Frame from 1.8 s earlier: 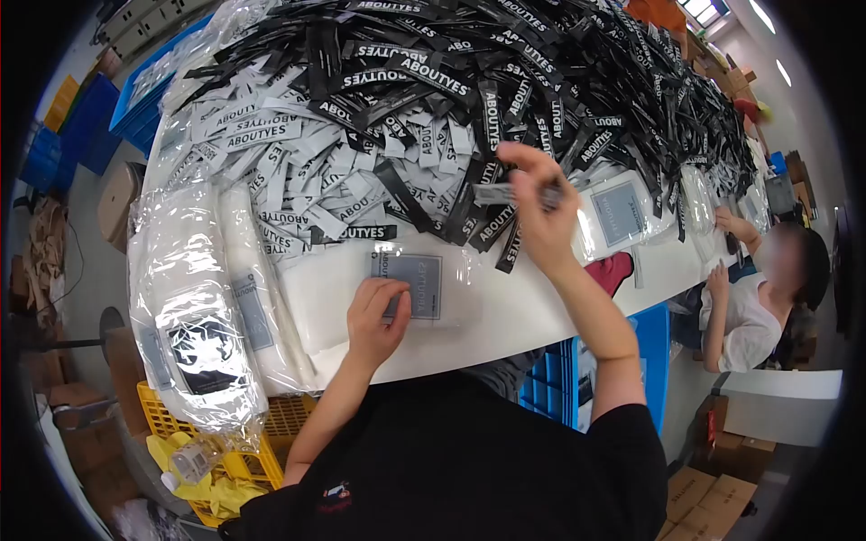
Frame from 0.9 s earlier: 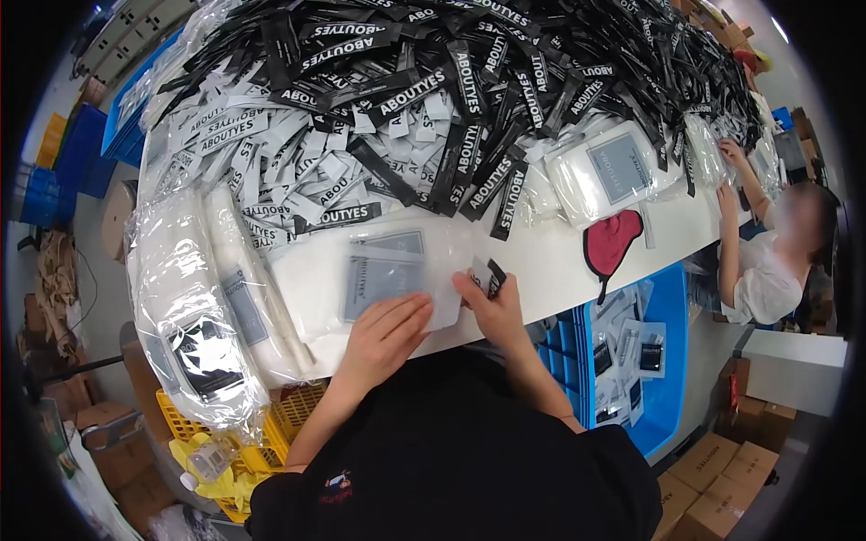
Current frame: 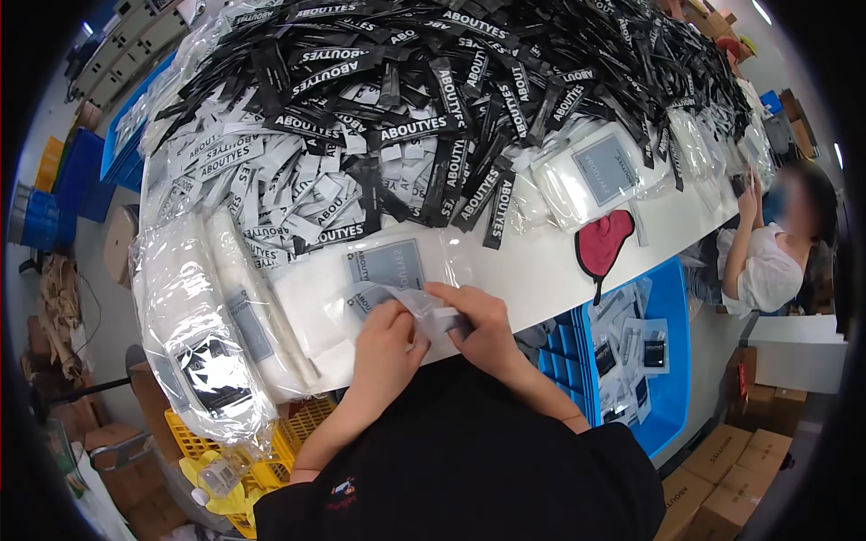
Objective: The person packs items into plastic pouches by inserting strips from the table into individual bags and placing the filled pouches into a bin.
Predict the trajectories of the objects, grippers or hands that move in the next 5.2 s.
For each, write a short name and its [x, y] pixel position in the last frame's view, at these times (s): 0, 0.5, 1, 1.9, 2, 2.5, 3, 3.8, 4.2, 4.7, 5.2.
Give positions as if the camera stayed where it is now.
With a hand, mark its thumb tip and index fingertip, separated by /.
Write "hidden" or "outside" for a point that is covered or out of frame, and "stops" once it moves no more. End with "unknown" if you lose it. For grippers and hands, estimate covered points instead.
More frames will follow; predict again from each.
frosted plastic pouch with gray label: [399, 307] [417, 327] [417, 335] [433, 334] [430, 335] [430, 346] [427, 341] [457, 336] hidden hidden hidden
pair of black and white ABOUTYES strips: [457, 325] [523, 288] [492, 311] [516, 297] [514, 290] [490, 311] [440, 334] [454, 350] hidden hidden hidden
frosted plastic pouch with gray label: [383, 265] [383, 265] [383, 265] [383, 265] [383, 265] [383, 265] [383, 265] [383, 265] [387, 273] [372, 289] [373, 292]
pair of black and white ABOUTYES strips: hidden hidden hidden hidden hidden hidden hidden hidden hidden [413, 193] [427, 155]
left hand: [415, 335]/[409, 318] [460, 325]/[461, 289] [471, 355]/[457, 309] [483, 354]/[460, 296] [474, 354]/[450, 299] [436, 315]/[416, 277] [421, 310]/[420, 305] [442, 319]/[436, 316] [446, 318]/[442, 285] [375, 320]/[371, 300] [375, 319]/[374, 306]
right hand: [445, 321]/[436, 281] [485, 282]/[487, 281] [448, 324]/[462, 334] [510, 288]/[486, 289] [512, 271]/[484, 279] [467, 318]/[452, 288] [471, 300]/[464, 283] [466, 331]/[460, 316] [568, 335]/[554, 307] [423, 198]/[406, 183] [432, 151]/[439, 144]

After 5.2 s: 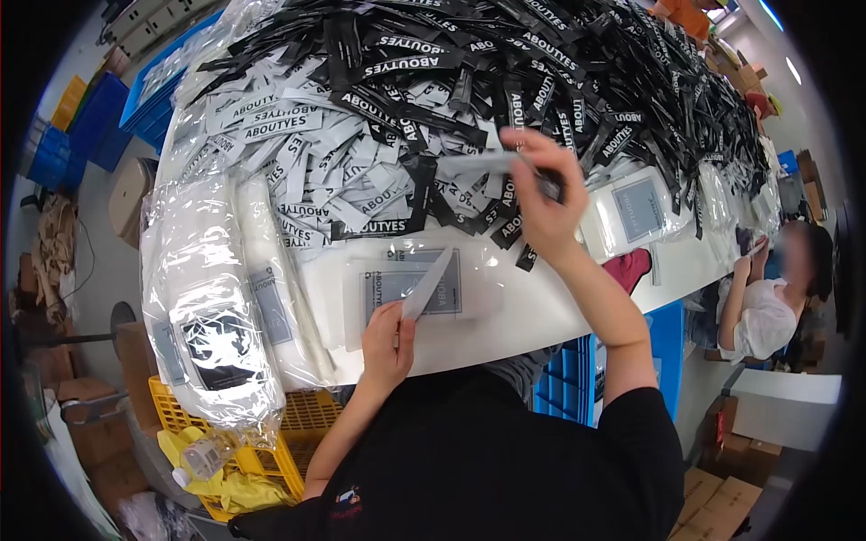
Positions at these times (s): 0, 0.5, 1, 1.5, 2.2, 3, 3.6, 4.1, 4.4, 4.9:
frosted plastic pouch with gray label: [403, 291] [417, 299] [412, 308] [418, 315] [434, 334] [443, 348] [447, 341] [505, 365] hidden hidden
pair of black and white ABOUTYES strips: [507, 168] [555, 320] [475, 354] [486, 352] [561, 319] [454, 360] [462, 359] [509, 373] hidden hidden
frosted plastic pouch with gray label: hidden hidden [439, 278] [439, 278] [439, 278] [439, 278] [439, 278] [439, 278] [432, 284] [387, 295]
left hand: [409, 319]/[409, 305] [443, 324]/[449, 295] [456, 356]/[448, 327] [443, 342]/[440, 328] [472, 349]/[482, 301] [445, 329]/[443, 321] [457, 323]/[451, 326] [509, 347]/[503, 340] [494, 323]/[499, 298] [426, 319]/[423, 296]
right hand: [511, 165]/[522, 160] [531, 299]/[522, 308] [456, 355]/[457, 342] [471, 340]/[472, 302] [537, 304]/[531, 307] [496, 334]/[490, 315] [491, 332]/[480, 326] [531, 346]/[531, 339] [596, 365]/[587, 337] [435, 215]/[423, 193]

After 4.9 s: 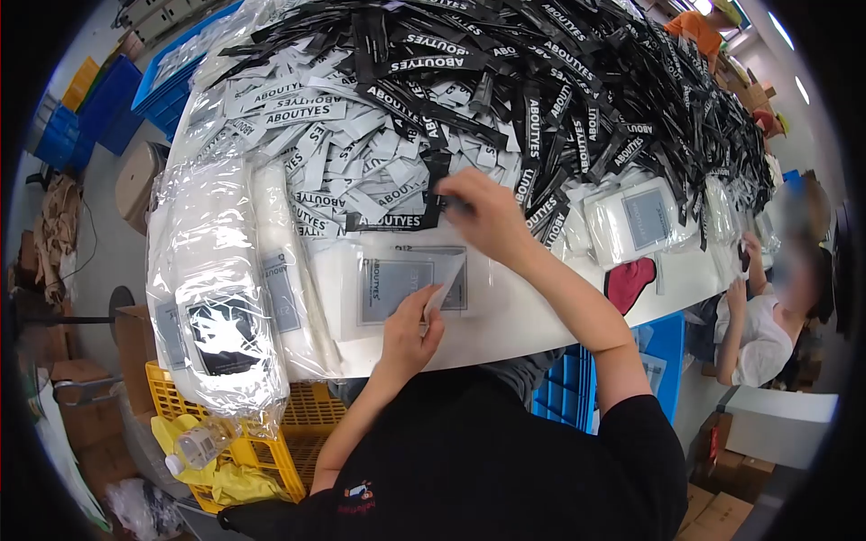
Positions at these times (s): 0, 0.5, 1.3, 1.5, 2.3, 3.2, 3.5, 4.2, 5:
frosted plastic pouch with gray label: [402, 287] [406, 283] [446, 306] [449, 312] [508, 336] [495, 342] [484, 355] [488, 360] hidden
pair of black and white ABOUTYES strips: [453, 204] [555, 235] [509, 313] [509, 307] [565, 326] [521, 313] [482, 352] [473, 370] hidden
left hand: [437, 314]/[436, 291] [435, 303]/[435, 291] [487, 333]/[474, 339] [484, 350]/[473, 353] [517, 374]/[536, 341] [469, 321]/[463, 321] [473, 329]/[466, 330] [487, 347]/[473, 339] [501, 315]/[505, 292]
right hand: [453, 211]/[443, 188] [563, 211]/[565, 211] [489, 317]/[495, 313] [484, 343]/[470, 314] [526, 336]/[534, 336] [545, 300]/[551, 271] [521, 327]/[496, 325] [491, 349]/[487, 351] [596, 332]/[588, 296]

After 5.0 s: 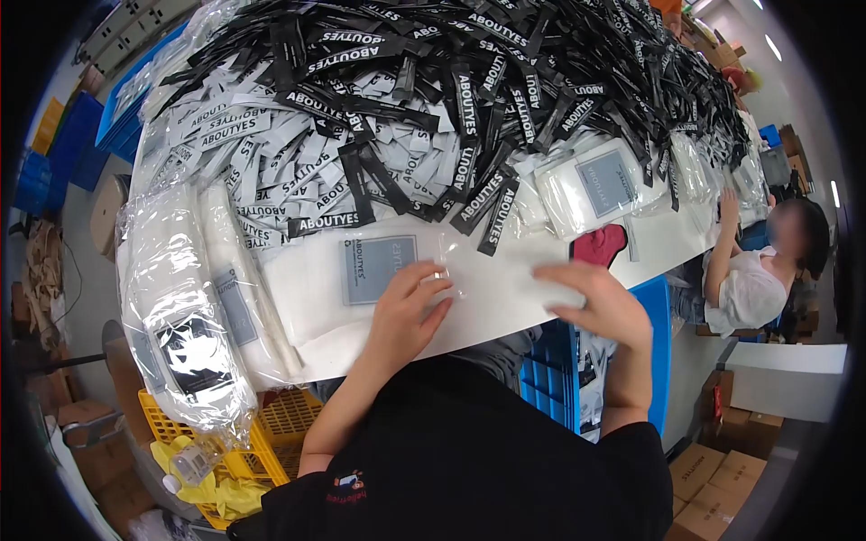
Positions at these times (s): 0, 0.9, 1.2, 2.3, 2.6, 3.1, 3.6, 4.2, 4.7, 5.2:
frosted plastic pouch with gray label: [379, 269] [359, 265] [349, 265] [373, 314] [391, 304] [453, 303] [435, 334] [436, 347] [432, 324] [543, 332]
pair of black and white ABOUTYES strips: hidden [448, 125] [569, 205] [456, 298] [467, 295] [525, 281] [509, 299] [443, 347] [426, 345] hidden
left hand: [449, 303]/[449, 279] [397, 282]/[399, 260] [370, 270]/[367, 256] [428, 324]/[411, 332] [404, 329]/[395, 337] [461, 346]/[457, 304] [482, 360]/[484, 313] [432, 321]/[426, 319] [420, 317]/[409, 321] [460, 328]/[456, 308]
right hand: [555, 311]/[539, 274] [460, 160]/[434, 148] [552, 191]/[551, 175] [438, 320]/[444, 298] [442, 308]/[454, 300] [500, 279]/[494, 262] [484, 297]/[457, 283] [482, 316]/[467, 310] [461, 308]/[452, 303] [564, 336]/[547, 315]

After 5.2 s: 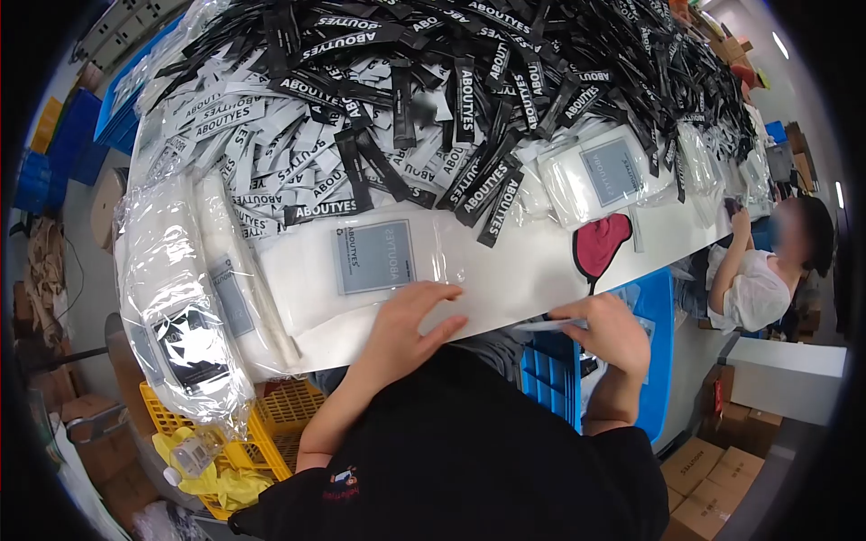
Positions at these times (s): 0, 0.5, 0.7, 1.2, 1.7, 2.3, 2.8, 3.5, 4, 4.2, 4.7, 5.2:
frosted plastic pouch with gray label: [374, 256] [347, 273] [341, 274] [336, 274] [381, 286] [358, 285] [374, 318] [427, 321] [429, 317] [421, 345] [427, 329] [471, 332]
pair of black and white ABOUTYES strips: hidden [485, 207] [452, 163] [520, 251] [506, 307] [446, 307] [490, 317] [503, 299] [440, 308] [424, 356] [427, 344] [471, 342]
left hand: [459, 319]/[455, 298] [402, 277]/[395, 256] [378, 275]/[378, 263] [379, 275]/[372, 276] [428, 305]/[408, 319] [434, 318]/[421, 321] [449, 365]/[458, 359] [475, 339]/[472, 277] [413, 293]/[411, 285] [414, 309]/[410, 305] [426, 312]/[412, 311] [465, 316]/[458, 314]
right hand: [565, 328]/[549, 306] [490, 219]/[475, 204] [463, 179]/[446, 167] [497, 233]/[500, 228] [475, 295]/[475, 299] [437, 320]/[423, 292] [446, 330]/[453, 317] [492, 285]/[472, 275] [476, 289]/[473, 266] [459, 323]/[454, 323] [443, 326]/[439, 316] [494, 317]/[489, 310]

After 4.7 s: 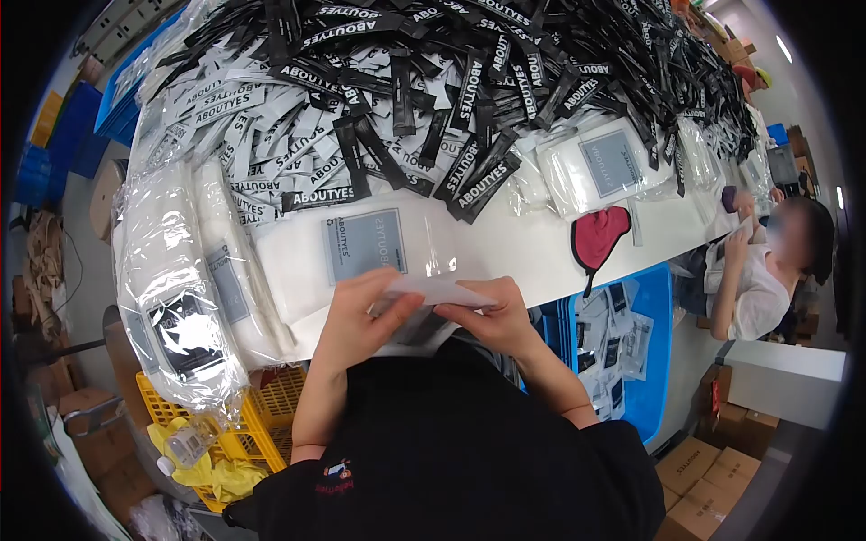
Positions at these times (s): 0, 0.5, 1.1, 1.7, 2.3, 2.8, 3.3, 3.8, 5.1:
frosted plastic pouch with gray label: [422, 314] [467, 318] hidden hidden hidden hidden hidden hidden hidden
pair of black and white ABOUTYES strips: [422, 330] [466, 329] hidden hidden hidden hidden hidden hidden hidden
frosted plastic pouch with gray label: [365, 245] [365, 245] [365, 245] [365, 245] [363, 241] [381, 239] [370, 282] [376, 280] [420, 321]
pair of black and white ABOUTYES strips: hidden hidden hidden [447, 105] [541, 256] [523, 259] [427, 313] [429, 315] [471, 285]
left hand: [421, 297]/[407, 296] [461, 303]/[454, 301] [265, 511]/outside [227, 489]/outside [416, 278]/[405, 241] [379, 270]/[372, 246] [401, 302]/[403, 294] [413, 309]/[410, 289] [410, 294]/[411, 279]
right hand: [439, 312]/[435, 302] [491, 304]/[486, 297] [494, 221]/[477, 192] [449, 110]/[448, 90] [514, 235]/[519, 232] [492, 250]/[482, 274] [418, 316]/[411, 301] [430, 302]/[415, 260] [479, 263]/[475, 243]

